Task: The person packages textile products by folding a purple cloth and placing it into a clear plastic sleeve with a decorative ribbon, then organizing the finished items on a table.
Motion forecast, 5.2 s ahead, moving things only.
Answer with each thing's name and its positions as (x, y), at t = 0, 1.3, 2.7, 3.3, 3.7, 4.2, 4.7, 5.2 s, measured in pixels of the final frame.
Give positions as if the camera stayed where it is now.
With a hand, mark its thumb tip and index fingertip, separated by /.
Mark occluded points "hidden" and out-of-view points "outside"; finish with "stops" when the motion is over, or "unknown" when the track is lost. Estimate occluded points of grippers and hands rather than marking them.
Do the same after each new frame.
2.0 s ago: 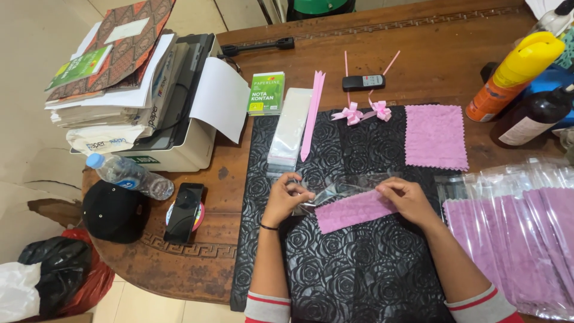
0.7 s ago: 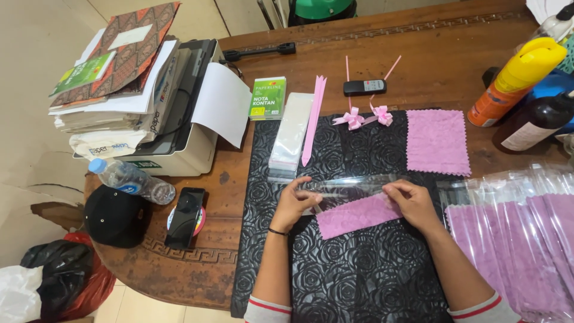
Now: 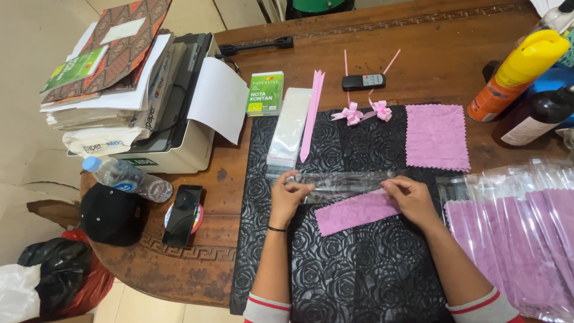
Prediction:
pink cloth with zigzag edges: (357, 212) (357, 212) (357, 212) (357, 212) (341, 217) (353, 211) (350, 213) (356, 212)
clear plastic sleeve: (345, 186) (342, 184) (341, 189) (315, 214) (300, 197) stops
left hand: (312, 187)/(299, 172) (309, 183)/(298, 171) (361, 216)/(352, 206) (348, 215)/(349, 185) (315, 202)/(310, 172) stops
right hand: (385, 183)/(381, 185) (385, 182)/(379, 181) (372, 194)/(368, 193) (360, 203)/(356, 204) (350, 231)/(348, 213) (334, 215)/(333, 204) (338, 237)/(333, 218) (337, 227)/(336, 224)

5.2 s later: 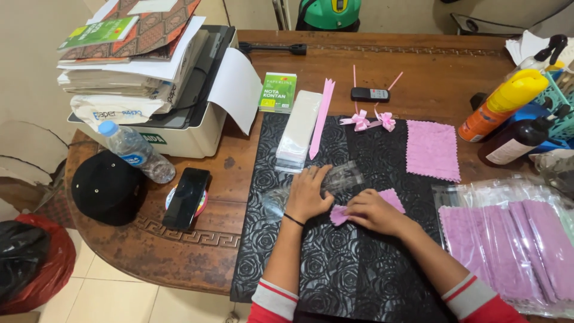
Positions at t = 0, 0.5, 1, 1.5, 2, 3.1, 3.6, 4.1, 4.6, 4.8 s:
pink cloth with zigzag edges: (368, 205) (392, 197) (399, 206) (382, 204) (367, 203) (370, 194) (371, 185) (361, 186) (377, 185) (390, 189)
clear plastic sleeve: (316, 188) (324, 199) (330, 202) (329, 202) (326, 202) (332, 196) (337, 192) (335, 195) (368, 200) (383, 201)
left hand: (327, 194)/(331, 165) (333, 208)/(344, 181) (336, 212)/(351, 187) (339, 212)/(353, 188) (338, 214)/(353, 188) (341, 205)/(353, 179) (355, 203)/(347, 170) (352, 201)/(349, 184) (382, 201)/(371, 179) (391, 203)/(377, 186)
right hand: (347, 220)/(346, 217) (382, 204)/(375, 187) (377, 202)/(372, 200) (381, 217)/(380, 205) (373, 217)/(371, 209) (394, 190)/(400, 174) (389, 184)/(388, 162) (379, 183)/(373, 164) (399, 180)/(395, 151) (417, 183)/(418, 160)

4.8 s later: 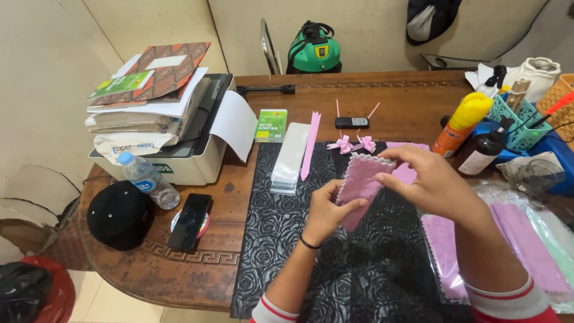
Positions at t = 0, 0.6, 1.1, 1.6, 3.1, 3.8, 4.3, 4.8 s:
pink cloth with zigzag edges: (361, 188) (377, 211) (374, 224) (362, 220) (393, 247) (519, 236) (529, 245) (529, 245)
clear plastic sleeve: (357, 199) (375, 216) (374, 224) (363, 215) (388, 237) (516, 229) (526, 238) (526, 238)
left hand: (366, 202)/(354, 191) (388, 211)/(372, 197) (389, 210)/(377, 197) (379, 199)/(366, 184) (348, 204)/(329, 183) (346, 210)/(343, 202) (347, 210)/(344, 202) (354, 224)/(343, 209)
right hand: (378, 178)/(378, 162) (395, 189)/(394, 188) (380, 216)/(387, 210) (365, 236)/(361, 219) (410, 280)/(402, 275) (537, 259)/(545, 254) (547, 272)/(550, 256) (428, 219)/(421, 210)

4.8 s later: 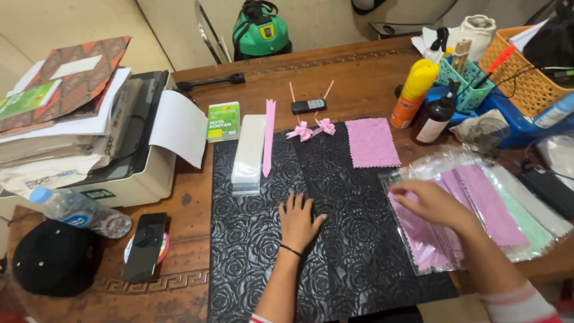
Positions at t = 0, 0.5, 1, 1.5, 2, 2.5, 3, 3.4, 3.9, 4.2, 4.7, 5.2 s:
pink cloth with pale backing: (372, 143) (370, 139) (370, 140) (384, 130) (394, 172) (350, 236) (322, 242) (318, 257) stops
pink cloth with pale backing: hidden hidden hidden (367, 145) (356, 149) (356, 149) (356, 149) (356, 149) (358, 148) (350, 140) (369, 137) (368, 137)
left hand: (325, 214)/(312, 200) (323, 217)/(309, 200) (323, 218)/(309, 201) (324, 216)/(310, 199) (326, 214)/(313, 197) (345, 246)/(338, 221) (294, 252)/(291, 250) (272, 250)/(252, 235) (280, 270)/(269, 267) (280, 272)/(271, 272) (279, 271)/(271, 269) (293, 299)/(289, 279)
right hand: (395, 199)/(388, 189) (357, 166)/(355, 160) (365, 151)/(365, 152) (404, 126)/(401, 128) (403, 133)/(400, 134) (355, 201)/(348, 204) (347, 210)/(343, 198) (344, 206)/(342, 204) (327, 158)/(329, 158) (350, 128)/(345, 130) (366, 131)/(362, 127) (351, 278)/(348, 269)

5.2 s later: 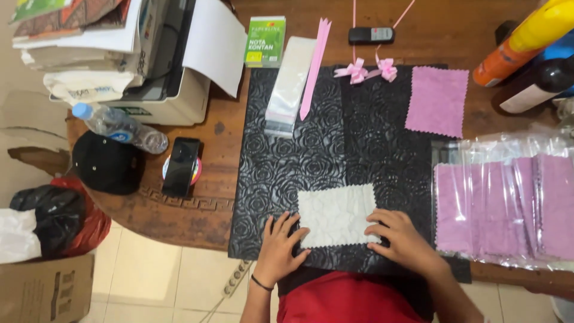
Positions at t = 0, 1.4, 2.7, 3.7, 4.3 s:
pink cloth with pale backing: (338, 215) (338, 209) (337, 203) stops
left hand: (309, 249)/(308, 232) (304, 220)/(306, 224) (302, 201)/(298, 202) (351, 229)/(336, 201) (315, 206)/(304, 187)
right hand: (368, 246)/(367, 237) (372, 230)/(369, 227) (368, 198)/(370, 193) (345, 231)/(340, 208) (372, 198)/(376, 177)

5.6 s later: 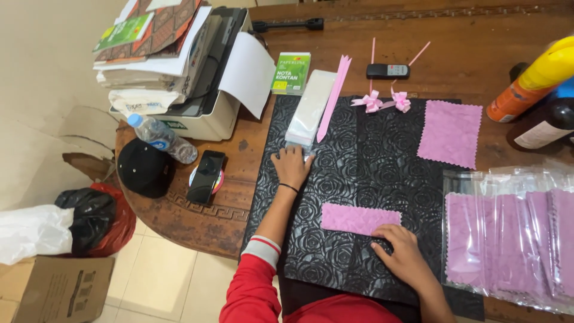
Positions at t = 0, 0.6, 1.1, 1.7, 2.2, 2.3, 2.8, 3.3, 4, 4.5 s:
clear plastic sleeve: (309, 109) (309, 109) (310, 110) (311, 110) (310, 112) (309, 115) (323, 193) (341, 216) (372, 272) (363, 254)
left hand: (313, 155)/(299, 152) (295, 148)/(297, 147) (309, 152)/(293, 150) (297, 146)/(296, 147) (290, 137)/(287, 138) (286, 137)/(285, 136) (344, 218)/(344, 220) (369, 240)/(369, 235) (370, 280)/(379, 255) (353, 260)/(348, 251)
right hand: (374, 246)/(372, 237) (375, 246)/(374, 239) (374, 247)/(373, 239) (374, 248)/(372, 241) (389, 241)/(377, 233) (387, 239)/(380, 232) (349, 265)/(358, 224) (384, 244)/(373, 232) (390, 264)/(377, 266) (400, 252)/(391, 254)

